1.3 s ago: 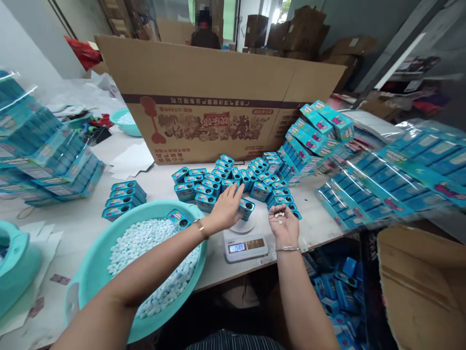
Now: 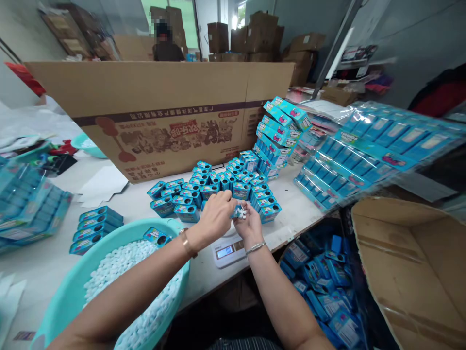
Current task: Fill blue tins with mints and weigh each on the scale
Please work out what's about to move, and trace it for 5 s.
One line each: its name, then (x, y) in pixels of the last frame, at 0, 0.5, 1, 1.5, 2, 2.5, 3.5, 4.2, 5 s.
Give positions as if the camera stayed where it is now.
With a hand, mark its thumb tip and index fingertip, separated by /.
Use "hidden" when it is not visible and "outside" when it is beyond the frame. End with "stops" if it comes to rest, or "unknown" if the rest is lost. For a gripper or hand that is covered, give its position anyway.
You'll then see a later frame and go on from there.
blue mint tin: (236, 208) (227, 209) (217, 214) (217, 214) (224, 209) (228, 205) (227, 204) (161, 167) (155, 189)
handful of white mints: (242, 214) (259, 216) (275, 218) (272, 215) (262, 207) (238, 191) (277, 218) (276, 215) (273, 221)
left hand: (226, 211)/(233, 211) (228, 212)/(225, 204) (214, 205)/(184, 169) (203, 214)/(180, 183) (228, 219)/(220, 193) (231, 210)/(229, 200) (235, 216)/(228, 192) (159, 168)/(159, 160) (155, 255)/(168, 232)

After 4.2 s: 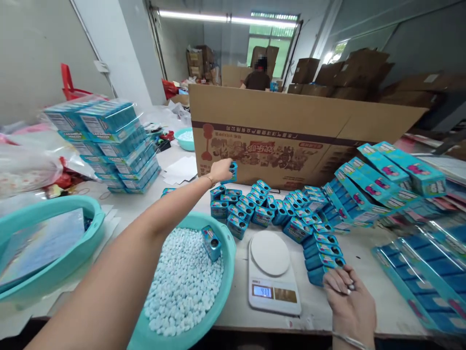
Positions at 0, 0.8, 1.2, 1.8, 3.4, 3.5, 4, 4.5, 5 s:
blue mint tin: (230, 173) (218, 189) stops
blue mint tin: (211, 242) (214, 246) (245, 230) (277, 245) (201, 194) (206, 202) stops
blue mint tin: (170, 191) (170, 191) (170, 191) (170, 191) (170, 191) (170, 191) (174, 192) (196, 186) (229, 178)
blue mint tin: (170, 198) (170, 198) (170, 198) (170, 198) (170, 198) (170, 198) (170, 202) (191, 196) (223, 186)
handful of white mints: (349, 287) (344, 293) (353, 303) (329, 266) (340, 277) (343, 277) (337, 281) stops
left hand: (230, 174)/(232, 167) (203, 251)/(220, 236) (245, 235)/(240, 223) (278, 249)/(259, 195) (203, 194)/(201, 189) (207, 200)/(204, 192) (184, 196)/(175, 186) unknown
right hand: (344, 270)/(351, 272) (343, 273)/(348, 280) (349, 281)/(355, 288) (330, 249)/(333, 254) (333, 256)/(340, 260) (334, 256)/(341, 260) (329, 259)/(336, 262) (329, 260)/(334, 265) (337, 259)/(339, 265)

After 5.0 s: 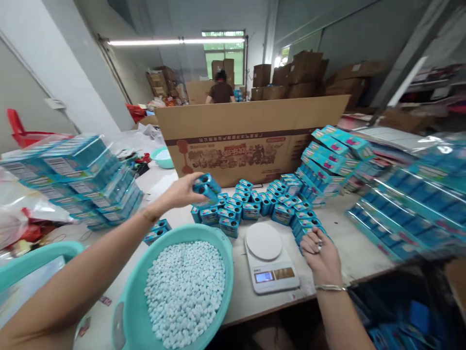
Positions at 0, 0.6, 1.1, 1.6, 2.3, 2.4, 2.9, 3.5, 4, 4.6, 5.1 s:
blue mint tin: (210, 183) (267, 225) (264, 231) (264, 231) (268, 226) (266, 227) (282, 227) (286, 222) (268, 227) (265, 230) (268, 227)
blue mint tin: (206, 192) (260, 243) (196, 238) (193, 246) stops
handful of white mints: (319, 246) (341, 258) (337, 251) (312, 232) (291, 216) (296, 224) (283, 240) (288, 237) (304, 243) (310, 240) (312, 240)
left hand: (205, 198)/(205, 176) (262, 245)/(270, 224) (201, 241)/(197, 230) (217, 239)/(209, 216) (270, 234)/(268, 220) (266, 233)/(264, 222) (278, 225)/(282, 229) (278, 225)/(282, 225) (270, 236)/(266, 219) (264, 233)/(246, 197) (272, 238)/(262, 204)
right hand: (313, 227)/(316, 231) (334, 241)/(340, 246) (334, 238)/(338, 238) (308, 217)/(311, 219) (289, 202)/(290, 204) (295, 210)/(297, 213) (284, 224)/(285, 225) (286, 223)/(289, 223) (306, 231)/(307, 231) (312, 232)/(312, 227) (310, 227)/(312, 227)

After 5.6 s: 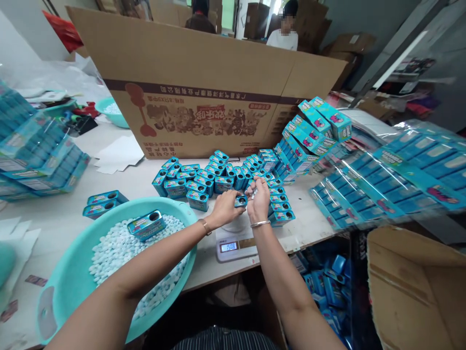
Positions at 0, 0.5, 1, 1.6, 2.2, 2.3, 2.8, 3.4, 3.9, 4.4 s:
blue mint tin: (240, 201) (240, 201) (236, 205) (236, 207) (238, 208) (238, 207) (265, 197) (257, 197) stops
blue mint tin: (146, 226) (146, 226) (146, 226) (146, 226) (146, 226) (146, 226) (146, 226) (149, 225) (236, 204) (237, 205)
handful of white mints: (254, 192) (253, 191) (292, 208) (303, 223) (305, 226) (308, 228) (320, 234) (294, 226) (294, 225) (275, 201)
left hand: (243, 209)/(241, 196) (242, 207)/(241, 196) (237, 209)/(235, 190) (227, 200)/(231, 197) (245, 199)/(244, 199) (246, 204)/(246, 197) (263, 198)/(273, 195) (149, 230)/(146, 216) (234, 208)/(233, 197) (239, 213)/(225, 172)
right hand: (258, 176)/(256, 179) (256, 175)/(255, 179) (291, 197)/(293, 200) (303, 209)/(306, 212) (306, 211)/(309, 214) (309, 212)/(312, 215) (318, 220)/(321, 222) (292, 215)/(297, 216) (292, 212)/(296, 213) (275, 190)/(277, 191)

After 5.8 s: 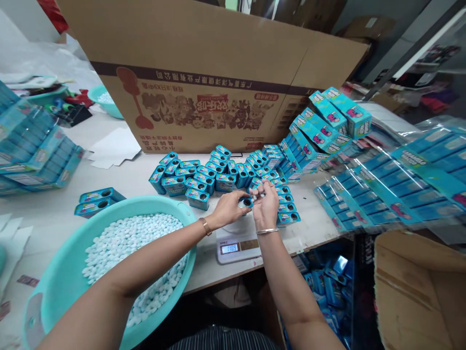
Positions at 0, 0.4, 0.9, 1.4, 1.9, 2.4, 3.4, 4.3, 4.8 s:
handful of white mints: (261, 191) (260, 192) (271, 194) (267, 195) (261, 195) (259, 196) (280, 202) hidden hidden
left hand: (249, 209)/(250, 197) (249, 208)/(251, 198) (244, 212)/(241, 190) (244, 211)/(241, 190) (248, 209)/(249, 196) (249, 210)/(249, 197) (229, 202)/(233, 198) (238, 187)/(242, 185) (127, 240)/(125, 228)
right hand: (264, 179)/(264, 182) (264, 180)/(263, 182) (273, 181)/(274, 182) (269, 184)/(271, 185) (266, 185)/(264, 187) (264, 186)/(262, 190) (283, 191)/(284, 193) (278, 187)/(269, 186) (279, 192)/(274, 195)

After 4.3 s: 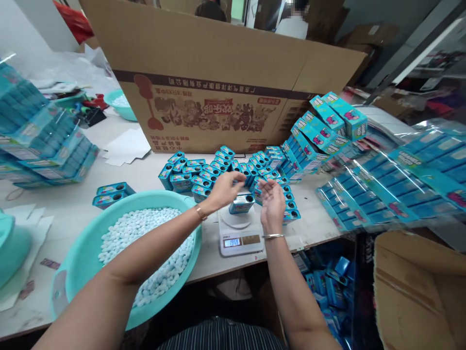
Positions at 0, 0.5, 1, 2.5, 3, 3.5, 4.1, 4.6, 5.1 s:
blue mint tin: (241, 203) (241, 203) (241, 203) (241, 203) (241, 203) (242, 202) (257, 203) (244, 203) (240, 207)
handful of white mints: hidden hidden hidden (273, 190) (311, 220) (284, 215) (259, 208) (275, 213) (293, 222)
left hand: (241, 184)/(245, 182) (142, 225)/(139, 216) (95, 267)/(83, 253) unknown
right hand: (278, 184)/(270, 183) (278, 187)/(274, 190) (146, 275)/(148, 264) (278, 178)/(278, 181) (318, 212)/(314, 213) (288, 204)/(288, 208) (262, 200)/(263, 203) (275, 203)/(278, 205) (294, 208)/(295, 210)

